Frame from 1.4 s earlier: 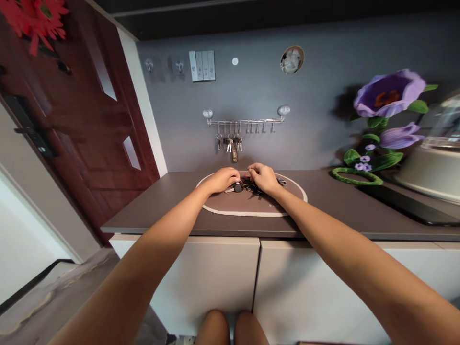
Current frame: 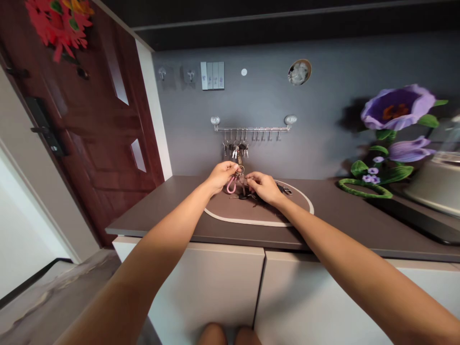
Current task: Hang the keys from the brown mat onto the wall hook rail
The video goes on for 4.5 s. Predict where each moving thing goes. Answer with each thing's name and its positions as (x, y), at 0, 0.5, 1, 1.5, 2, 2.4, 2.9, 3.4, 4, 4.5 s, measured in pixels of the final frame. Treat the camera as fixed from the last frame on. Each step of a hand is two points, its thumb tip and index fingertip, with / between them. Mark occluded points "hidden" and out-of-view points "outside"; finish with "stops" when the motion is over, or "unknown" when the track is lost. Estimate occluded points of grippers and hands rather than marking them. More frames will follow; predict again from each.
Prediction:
keys with pink loop strap: (236, 183) (238, 185) (241, 185) (244, 182) (251, 169) (250, 151) (250, 150) (248, 150) (249, 153) (250, 155)
left hand: (240, 165)/(240, 169) (241, 165)/(240, 169) (243, 167)/(242, 169) (246, 168)/(245, 169) (243, 171)/(243, 174) (243, 176)/(244, 180) (242, 176)/(243, 181) (242, 176)/(242, 181) (242, 177)/(243, 181) (244, 180)/(244, 183)
right hand: (249, 180)/(246, 179) (247, 175)/(244, 174) (248, 174)/(246, 175) (253, 170)/(251, 174) (259, 157)/(258, 163) (258, 142)/(258, 147) (258, 142)/(257, 144) (256, 143)/(255, 144) (256, 145)/(255, 149) (256, 149)/(256, 147)

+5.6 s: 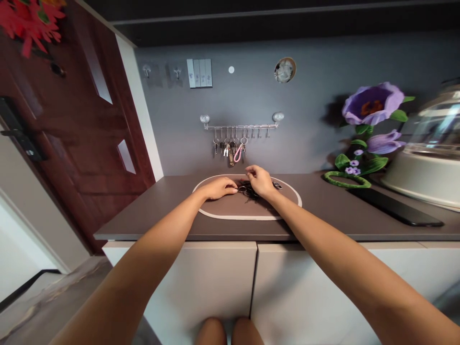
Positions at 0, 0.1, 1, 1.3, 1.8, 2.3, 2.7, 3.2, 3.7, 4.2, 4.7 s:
keys with round black tag: (242, 189) (242, 189) (230, 179) (229, 173) (230, 170) (232, 170) (236, 173) (239, 176) (242, 174) (248, 168) (252, 147)
left hand: (237, 191)/(238, 193) (237, 188)/(235, 194) (225, 165)/(229, 170) (221, 160)/(228, 163) (223, 160)/(229, 162) (227, 160)/(231, 165) (227, 163)/(231, 167) (234, 170)/(236, 176) (238, 172)/(236, 177) (234, 175)/(235, 181) (235, 175)/(235, 182)
right hand: (249, 174)/(244, 171) (249, 174)/(244, 171) (243, 172)/(239, 170) (240, 171)/(237, 170) (236, 171)/(236, 169) (236, 171)/(235, 170) (241, 166)/(240, 169) (244, 163)/(243, 167) (246, 160)/(245, 164) (253, 153)/(251, 158) (255, 134)/(254, 140)

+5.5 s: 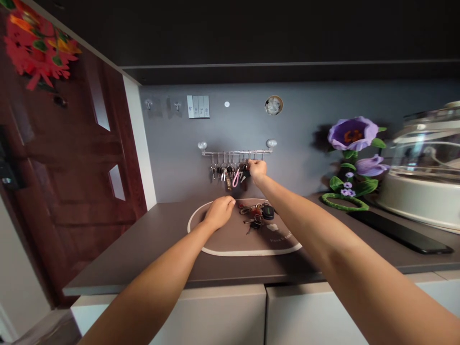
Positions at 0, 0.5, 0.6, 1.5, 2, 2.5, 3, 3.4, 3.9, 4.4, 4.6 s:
bunch of silver and black keys: (254, 224) (254, 224) (254, 224) (254, 224) (254, 224) (254, 223) (253, 219) (254, 216) (248, 219) stops
left hand: (233, 201)/(235, 207) (233, 203)/(235, 208) (234, 204)/(236, 208) (243, 214)/(244, 212) (252, 222)/(250, 221) (247, 218)/(247, 222) (244, 208)/(243, 215) (243, 200)/(244, 204) (235, 193)/(236, 196) (232, 190)/(236, 191) (233, 190)/(237, 191)
right hand: (249, 160)/(248, 165) (249, 163)/(248, 167) (249, 164)/(248, 167) (258, 177)/(257, 174) (262, 199)/(258, 196) (261, 201)/(255, 200) (260, 203)/(253, 202) (259, 204)/(253, 202) (255, 203)/(252, 202) (248, 207)/(246, 203) (248, 207)/(245, 203)

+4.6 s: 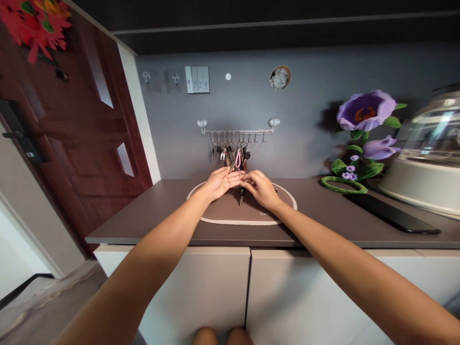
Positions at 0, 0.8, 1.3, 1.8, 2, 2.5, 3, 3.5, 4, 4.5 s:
bunch of silver and black keys: (242, 193) (244, 190) (254, 183) (256, 176) (253, 172) (252, 153) stops
left hand: (230, 167)/(234, 169) (229, 167)/(230, 170) (232, 170)/(233, 176) (248, 185)/(248, 191) (248, 186)/(248, 190) (241, 181)/(239, 188) stops
right hand: (243, 183)/(241, 180) (247, 180)/(247, 182) (257, 170)/(257, 174) (260, 165)/(259, 169) (257, 157)/(257, 163) (256, 138)/(256, 141) (254, 140)/(253, 143) (254, 144)/(254, 146) (253, 147)/(253, 148) (256, 150)/(257, 146)

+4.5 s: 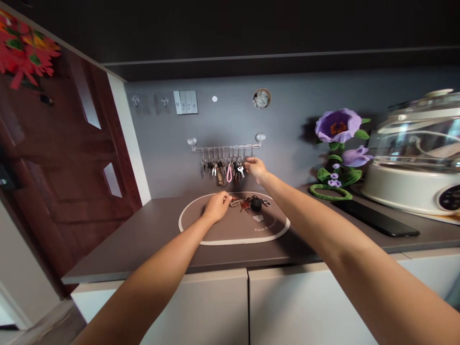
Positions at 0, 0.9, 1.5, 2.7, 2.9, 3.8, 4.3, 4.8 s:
keys with large black remote fob: (254, 204) (254, 204) (254, 204) (255, 194) (255, 192) (256, 195) (246, 202) (246, 203)
left hand: (231, 197)/(230, 201) (238, 201)/(239, 199) (239, 199)/(241, 200) (243, 194)/(245, 191) (246, 194)/(247, 190) (242, 182)/(244, 182) stops
right hand: (246, 164)/(246, 160) (260, 192)/(258, 188) (255, 196)/(256, 198) (255, 181)/(255, 185) (255, 181)/(254, 185) (251, 191)/(250, 187) (248, 192)/(246, 190) (248, 189)/(246, 186)

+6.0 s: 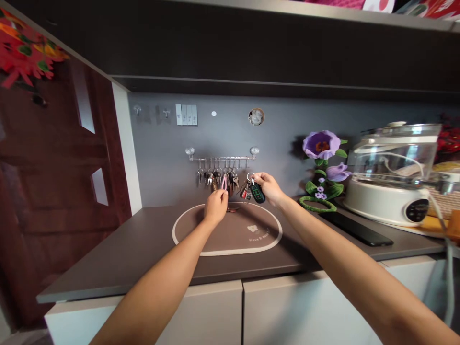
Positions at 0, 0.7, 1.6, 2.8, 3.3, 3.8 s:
keys with large black remote fob: (255, 191) (245, 176) (241, 179) stops
left hand: (226, 192)/(228, 196) (222, 193)/(225, 196) (221, 193)/(223, 196) (221, 197)/(222, 199) (222, 205)/(227, 202) (223, 209)/(227, 208)
right hand: (253, 175)/(255, 179) (247, 164)/(246, 167) (246, 168)/(243, 169) (244, 177)/(243, 175) (237, 207)/(235, 206) (237, 207)/(234, 207)

